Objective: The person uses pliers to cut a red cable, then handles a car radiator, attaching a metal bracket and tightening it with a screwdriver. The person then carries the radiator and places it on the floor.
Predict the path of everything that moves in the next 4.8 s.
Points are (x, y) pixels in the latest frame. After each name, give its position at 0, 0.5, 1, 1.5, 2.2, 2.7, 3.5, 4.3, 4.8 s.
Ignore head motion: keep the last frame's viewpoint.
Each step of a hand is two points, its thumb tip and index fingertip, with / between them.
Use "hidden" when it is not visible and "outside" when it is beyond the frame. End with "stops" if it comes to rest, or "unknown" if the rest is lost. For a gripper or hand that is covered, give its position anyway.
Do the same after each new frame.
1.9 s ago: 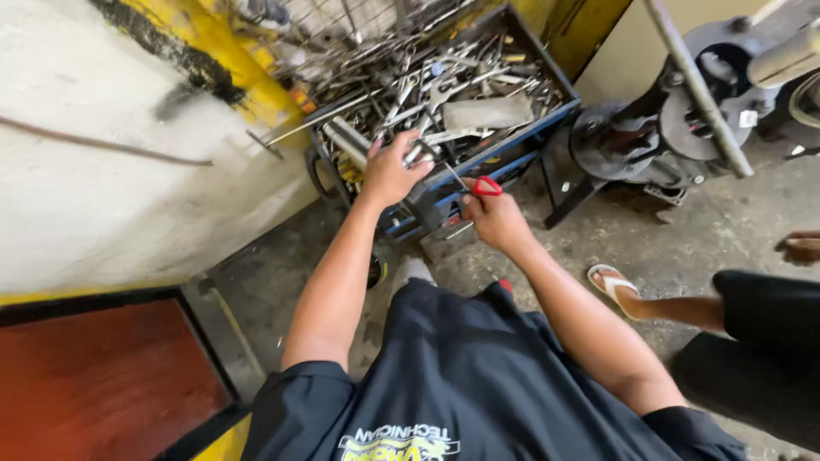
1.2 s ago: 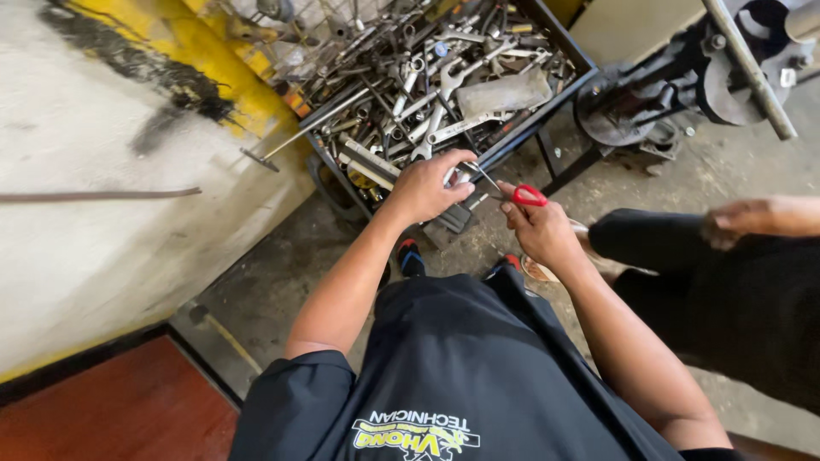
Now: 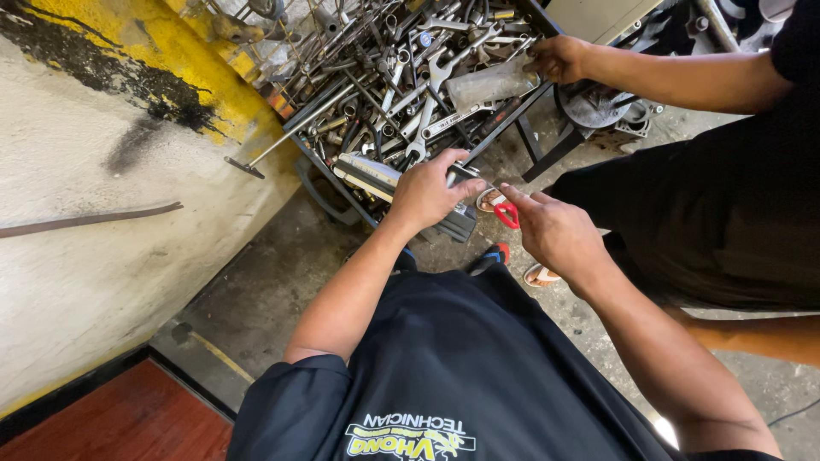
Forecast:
red-handled scissors: (502, 205) (505, 203) (508, 197) (490, 212) (489, 207) (486, 205) (532, 153) (517, 132) (506, 181)
silver finned radiator core: (400, 192) (400, 194) (398, 194) (400, 185) (388, 177) (388, 175) (405, 180) (392, 183) (397, 192)
left hand: (483, 188)/(465, 156) (486, 184)/(467, 154) (487, 182)/(470, 160) (492, 177)/(474, 156) (487, 155)/(478, 156) (484, 155)/(480, 153) (475, 146)/(472, 156) (459, 154)/(457, 142) (465, 175)/(453, 155)
right hand: (518, 212)/(504, 183) (521, 210)/(505, 183) (512, 217)/(499, 190) (524, 223)/(504, 178) (514, 218)/(507, 169) (514, 217)/(507, 167) (503, 164)/(507, 146) (488, 151)/(489, 132) (496, 191)/(492, 173)

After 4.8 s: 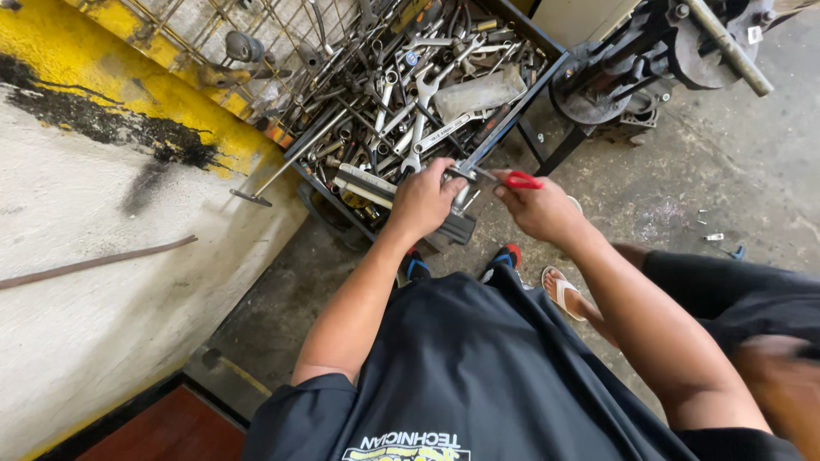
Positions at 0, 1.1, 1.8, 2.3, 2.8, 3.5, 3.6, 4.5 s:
red-handled scissors: (507, 181) (511, 212) (495, 219) (474, 200) (486, 193) (508, 201) (508, 200) (504, 207)
silver finned radiator core: (400, 202) (422, 213) (415, 213) (400, 210) (402, 205) (416, 215) (416, 215) (428, 217)
left hand: (465, 179)/(452, 161) (500, 203)/(484, 180) (490, 203)/(474, 185) (465, 203)/(462, 176) (475, 200)/(473, 189) (488, 209)/(476, 195) (488, 209)/(475, 197) (494, 204)/(481, 194)
right hand: (498, 192)/(492, 175) (532, 226)/(525, 210) (518, 228)/(515, 206) (499, 220)/(488, 198) (500, 217)/(484, 196) (511, 221)/(492, 198) (511, 220)/(492, 195) (515, 228)/(501, 194)

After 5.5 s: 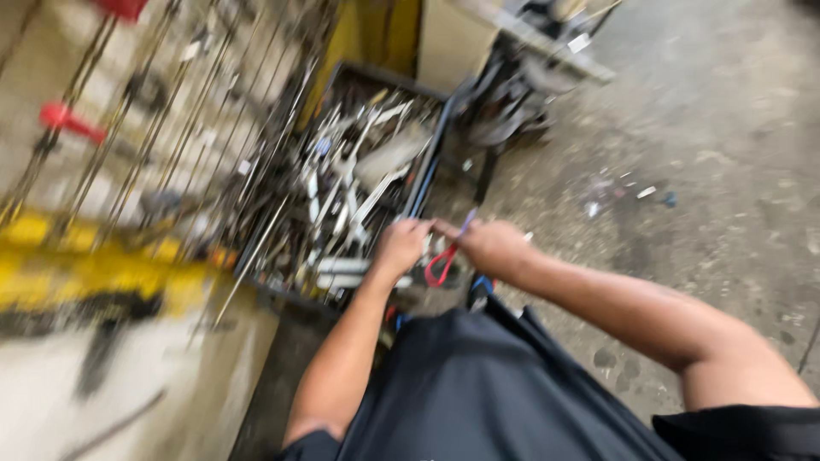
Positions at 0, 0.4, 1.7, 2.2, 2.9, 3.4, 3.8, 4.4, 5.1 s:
red-handled scissors: (450, 252) (443, 242) (442, 239) (421, 234) (437, 233) (434, 226) (420, 227) (403, 226) (427, 249)
silver finned radiator core: (372, 273) (379, 267) (381, 268) (376, 269) (373, 265) (373, 261) (365, 259) (358, 266) (372, 293)
left hand: (430, 220)/(430, 226) (416, 212)/(423, 223) (413, 209)/(430, 217) (404, 208)/(416, 209) (410, 200)/(419, 212) (408, 192)/(411, 209) (394, 189)/(404, 202) (377, 191)/(390, 198) (395, 245)/(397, 231)
right hand: (472, 249)/(435, 221) (452, 223)/(417, 208) (450, 220)/(414, 209) (449, 227)/(403, 207) (445, 214)/(406, 206) (434, 207)/(399, 203) (422, 204)/(387, 197) (416, 210)/(376, 199) (437, 243)/(402, 225)

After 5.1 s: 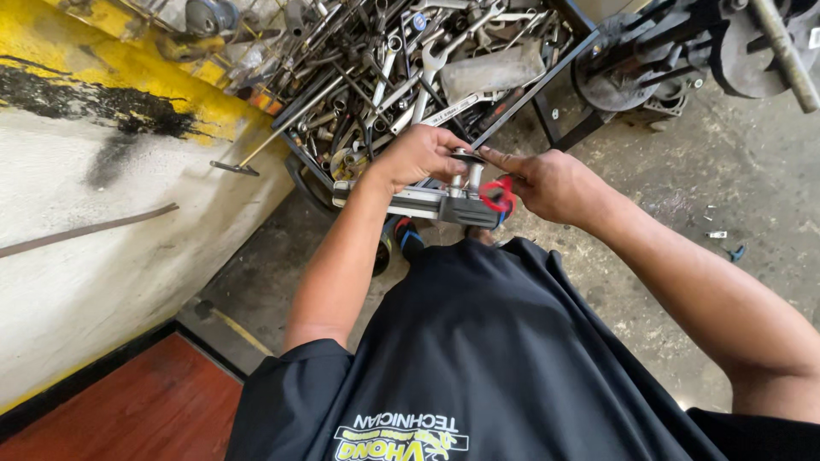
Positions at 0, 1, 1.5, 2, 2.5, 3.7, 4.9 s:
red-handled scissors: (498, 192) (511, 128) (529, 94) stops
silver finned radiator core: (415, 204) (411, 200) (414, 196) (401, 211) (612, 304) outside (460, 400)
left hand: (464, 168)/(472, 153) (446, 130)/(457, 115) (452, 116)/(462, 109) (455, 170)/(438, 181) (610, 354)/(598, 313) outside (440, 393)/(456, 382)
right hand: (511, 190)/(484, 152) (509, 145)/(519, 129) (473, 169)/(477, 142) (437, 212)/(446, 203) (578, 370)/(590, 340) outside outside

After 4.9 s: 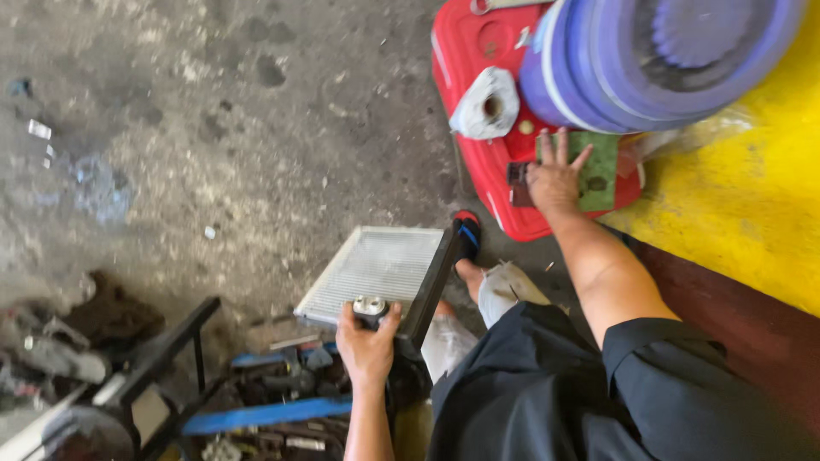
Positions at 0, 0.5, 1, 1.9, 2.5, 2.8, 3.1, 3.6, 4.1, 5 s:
silver finned radiator core: (381, 280) (325, 284) (19, 377) (88, 416) (39, 419) (39, 426) (59, 402) (75, 382) outside (304, 343)
left hand: (397, 305)/(375, 299) (365, 302)/(322, 299) (131, 347)/(81, 384) (119, 373)/(96, 393) (87, 378)/(57, 396) (90, 388)/(67, 413) (129, 374)/(105, 400) (186, 345)/(140, 388) (37, 431)/outside (303, 328)/(304, 352)
right hand: (515, 156)/(523, 154) (457, 146)/(454, 144) (20, 359)/(15, 359) outside outside (4, 412)/outside (79, 366)/(66, 347) (141, 344)/(129, 325) (191, 208)/(189, 193) (427, 155)/(431, 147)

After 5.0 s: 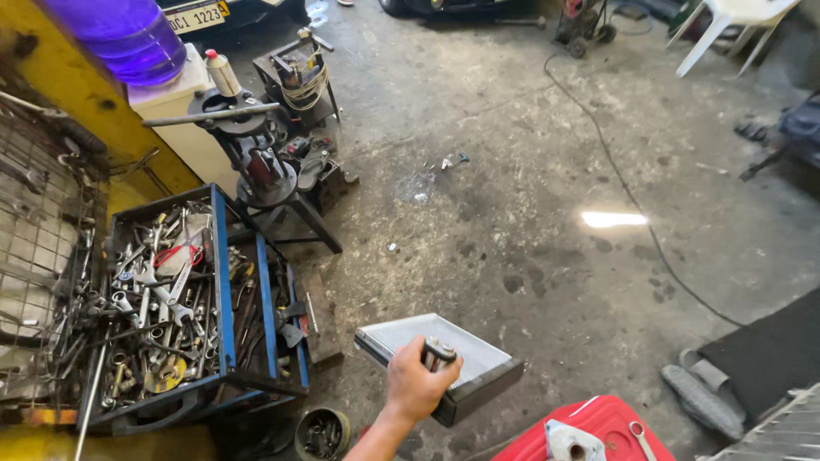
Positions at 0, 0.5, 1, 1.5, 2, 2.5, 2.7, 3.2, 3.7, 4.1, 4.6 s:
silver finned radiator core: (438, 361) (437, 429) (455, 420) outside outside outside outside outside outside outside outside
left hand: (461, 362)/(434, 363) (470, 442)/(445, 441) (482, 447)/(453, 445) outside outside outside outside outside outside outside outside
right hand: (537, 440)/(541, 443) outside outside outside outside outside outside outside outside outside outside

